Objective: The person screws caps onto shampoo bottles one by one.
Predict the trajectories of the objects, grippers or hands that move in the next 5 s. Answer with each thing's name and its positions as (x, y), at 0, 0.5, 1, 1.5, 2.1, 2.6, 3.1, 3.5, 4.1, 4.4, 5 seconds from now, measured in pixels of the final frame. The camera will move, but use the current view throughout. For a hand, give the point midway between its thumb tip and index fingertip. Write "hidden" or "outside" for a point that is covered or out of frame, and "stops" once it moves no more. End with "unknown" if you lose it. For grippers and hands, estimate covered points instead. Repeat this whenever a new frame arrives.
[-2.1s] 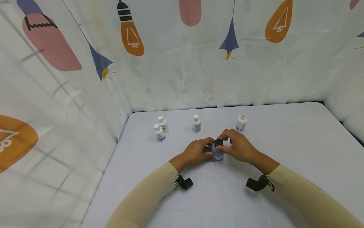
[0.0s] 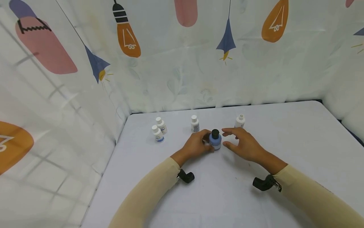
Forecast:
blue shampoo bottle: (215, 142) (216, 139) (217, 138) stops
left hand: (209, 143) (210, 140) (211, 138) (211, 137) (209, 137) (207, 144) (224, 147) (232, 145) (234, 142) (235, 140) (236, 137)
right hand: (219, 138) (222, 137) (223, 136) (225, 136) (230, 136) (237, 137) (242, 137) (243, 139) stops

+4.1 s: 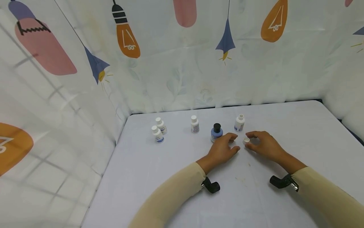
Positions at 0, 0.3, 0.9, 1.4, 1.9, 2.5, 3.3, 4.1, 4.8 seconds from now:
small white shampoo bottle: (239, 124) (239, 124) (239, 124) (239, 124) (239, 124) (239, 123) (245, 129) (247, 139) (247, 151)
white bottle cap: (246, 140) (247, 140) (248, 140) (253, 139) (255, 138) (256, 139) (258, 137) (263, 138) (262, 143)
left hand: (234, 143) (235, 140) (236, 137) (237, 133) (236, 127) (235, 121) (242, 129) (243, 141) (244, 151)
right hand: (243, 142) (244, 142) (244, 142) (248, 141) (251, 141) (252, 141) (254, 139) (258, 140) (257, 145)

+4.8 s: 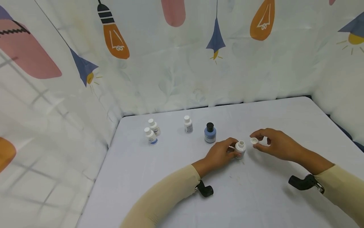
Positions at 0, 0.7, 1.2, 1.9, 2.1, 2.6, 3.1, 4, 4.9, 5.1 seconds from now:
white bottle cap: (254, 141) (250, 144) (248, 143) (248, 142) (247, 142) (244, 142) stops
right hand: (249, 143) (245, 147) (243, 147) (243, 145) (241, 145) (238, 145) stops

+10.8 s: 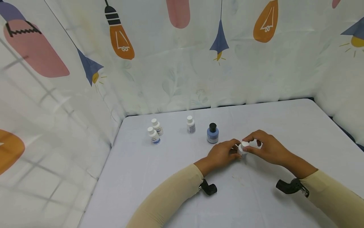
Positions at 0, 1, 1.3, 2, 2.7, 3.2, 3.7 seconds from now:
small white shampoo bottle: (242, 151) (242, 150) (241, 145) (240, 134) (237, 127) (234, 123) (233, 121)
white bottle cap: (245, 144) (244, 143) (244, 138) (242, 127) (238, 121) (235, 116) (234, 114)
left hand: (238, 152) (238, 151) (238, 147) (236, 135) (232, 128) (229, 124) (228, 122)
right hand: (240, 148) (240, 146) (241, 139) (245, 136) (247, 136) stops

